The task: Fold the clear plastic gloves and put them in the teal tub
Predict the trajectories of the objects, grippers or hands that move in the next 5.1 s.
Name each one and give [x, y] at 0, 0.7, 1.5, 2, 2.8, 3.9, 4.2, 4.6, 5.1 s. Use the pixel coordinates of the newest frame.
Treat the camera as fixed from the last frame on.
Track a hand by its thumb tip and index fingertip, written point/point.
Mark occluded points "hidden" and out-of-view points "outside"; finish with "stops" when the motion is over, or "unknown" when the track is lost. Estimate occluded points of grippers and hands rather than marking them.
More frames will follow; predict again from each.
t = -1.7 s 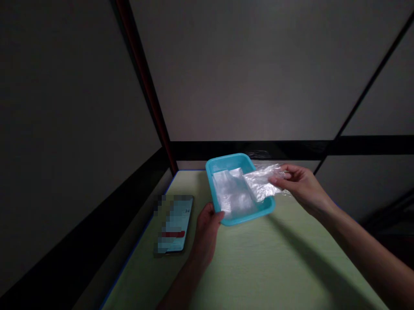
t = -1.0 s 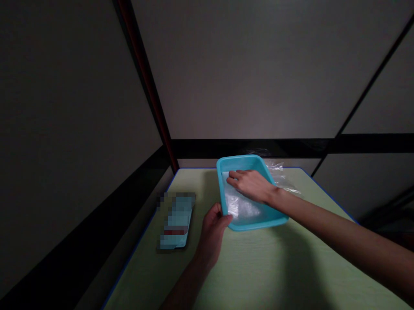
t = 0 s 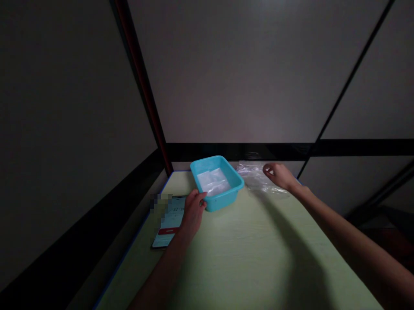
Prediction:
clear plastic glove: [260, 179] [254, 181] [263, 207] [281, 185] [263, 252] [278, 262] [258, 248] [247, 247] [244, 252]
left hand: [207, 193]/[201, 198] [209, 186]/[204, 191] [260, 219]/[250, 201] [260, 186]/[254, 176] [219, 206]/[234, 219] [254, 240]/[257, 215] [249, 219]/[242, 221] [235, 227]/[231, 229] [232, 222]/[234, 212]
right hand: [263, 171]/[262, 171] [265, 185]/[263, 186] [265, 189]/[261, 196] [310, 180]/[308, 186] [275, 227]/[273, 231] [282, 234]/[262, 203] [299, 194]/[279, 197] [278, 243]/[280, 217] [294, 268]/[279, 239]

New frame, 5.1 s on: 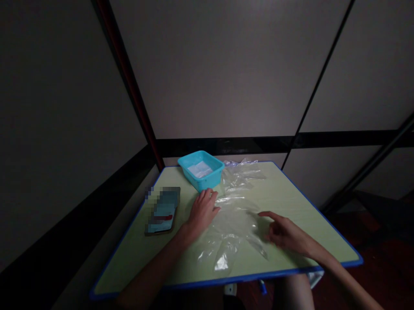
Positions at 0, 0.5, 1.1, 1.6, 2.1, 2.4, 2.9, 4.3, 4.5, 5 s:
clear plastic glove: [228, 231] [226, 230] [229, 233] [224, 234] [233, 239] [235, 236] [237, 230] [229, 239] [231, 240] [233, 237]
left hand: [218, 208]/[220, 199] [252, 268]/[259, 236] [223, 236]/[224, 214] [248, 293]/[256, 271] [235, 241]/[235, 246] [236, 209]/[228, 214] [217, 199]/[214, 198] [223, 204]/[220, 205] [226, 226]/[230, 222] [229, 237]/[232, 216]
right hand: [267, 238]/[257, 218] [247, 206]/[245, 209] [238, 219]/[231, 205] [265, 237]/[261, 240] [267, 225]/[262, 219] [265, 249]/[253, 218] [251, 207]/[251, 196] [242, 222]/[235, 217] [250, 212]/[241, 210] [240, 224]/[235, 205]

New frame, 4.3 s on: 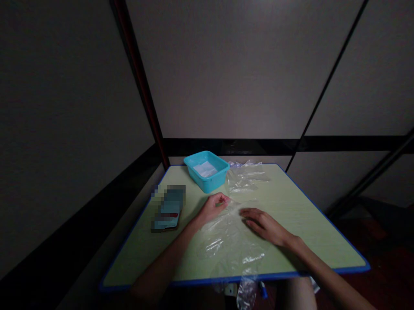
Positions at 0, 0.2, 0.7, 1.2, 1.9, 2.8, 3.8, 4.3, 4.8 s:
clear plastic glove: [234, 239] [236, 240] [238, 238] [234, 237] [238, 235] [240, 236] [241, 233] [243, 228] [243, 230]
left hand: [228, 204]/[226, 205] [231, 226]/[236, 222] [234, 237]/[237, 216] [210, 210]/[213, 198] [236, 234]/[231, 211] [248, 247]/[249, 216] [237, 235]/[240, 241] [245, 268]/[249, 235] [231, 248]/[230, 224]
right hand: [247, 223]/[240, 218] [255, 213]/[246, 210] [245, 224]/[239, 206] [245, 222]/[242, 202] [246, 219]/[243, 200] [252, 222]/[248, 202] [261, 239]/[253, 215] [257, 294]/[244, 250] [278, 268]/[263, 241]

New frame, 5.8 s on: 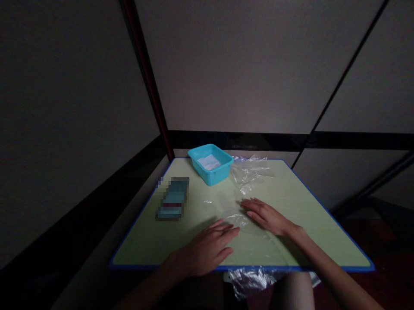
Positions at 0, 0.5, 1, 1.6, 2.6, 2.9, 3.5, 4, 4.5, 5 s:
clear plastic glove: [241, 231] [242, 233] [241, 235] [240, 232] [236, 224] [234, 222] [234, 216] stops
left hand: [231, 250]/[241, 233] [228, 248]/[235, 251] [230, 219]/[235, 221] [221, 216]/[227, 219] [227, 242]/[235, 232] [223, 227]/[232, 230] [221, 206]/[230, 213] [216, 212]/[213, 191] [231, 249]/[234, 220] [220, 245]/[227, 225]
right hand: [247, 214]/[238, 205] [258, 212]/[249, 205] [242, 215]/[244, 229] [282, 289]/[253, 245] [259, 248]/[248, 234] [252, 236]/[245, 239] [245, 213]/[240, 205] [256, 214]/[254, 197] [242, 253]/[236, 220] [255, 230]/[248, 230]

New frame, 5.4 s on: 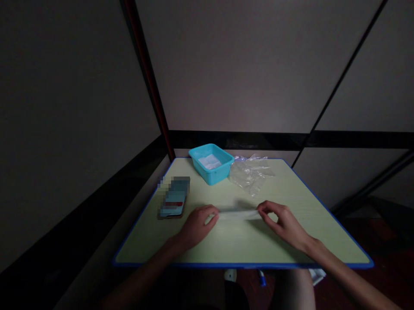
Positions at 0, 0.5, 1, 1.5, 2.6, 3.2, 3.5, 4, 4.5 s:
clear plastic glove: [237, 214] [231, 217] [236, 232] [235, 233] [234, 232] [234, 218] [233, 215] [238, 212] [238, 213]
left hand: [218, 216]/[221, 218] [228, 189]/[225, 193] [238, 198]/[242, 190] [218, 222]/[222, 224] [219, 225]/[221, 227] [217, 219]/[220, 214] [218, 210]/[218, 207] [238, 229]/[240, 211] [247, 233]/[240, 206]
right hand: [262, 214]/[258, 217] [262, 219]/[264, 217] [265, 232]/[264, 233] [258, 243]/[248, 228] [256, 237]/[248, 235] [253, 214]/[250, 213] [253, 214]/[249, 206] [256, 210]/[250, 205] [244, 223]/[239, 204]

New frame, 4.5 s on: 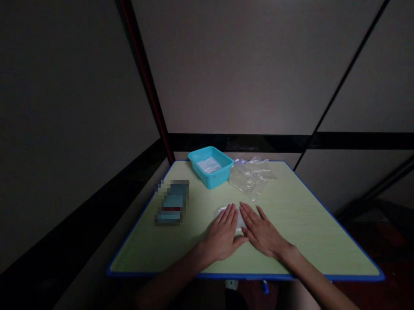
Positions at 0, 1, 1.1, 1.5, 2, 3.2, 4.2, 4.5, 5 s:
clear plastic glove: [237, 219] [232, 230] [233, 231] [233, 230] [232, 227] [225, 218] [227, 220] [225, 219] [229, 219]
left hand: [247, 240]/[239, 211] [206, 214]/[216, 202] [210, 220]/[219, 209] [226, 252]/[232, 245] [225, 247]/[234, 240] [219, 221]/[216, 206] [226, 239]/[229, 215] [221, 243]/[233, 225] [220, 248]/[226, 215]
right hand: [244, 230]/[238, 210] [253, 241]/[243, 228] [252, 243]/[244, 237] [251, 247]/[253, 250] [249, 251]/[240, 241] [230, 239]/[226, 212] [228, 241]/[225, 213] unknown

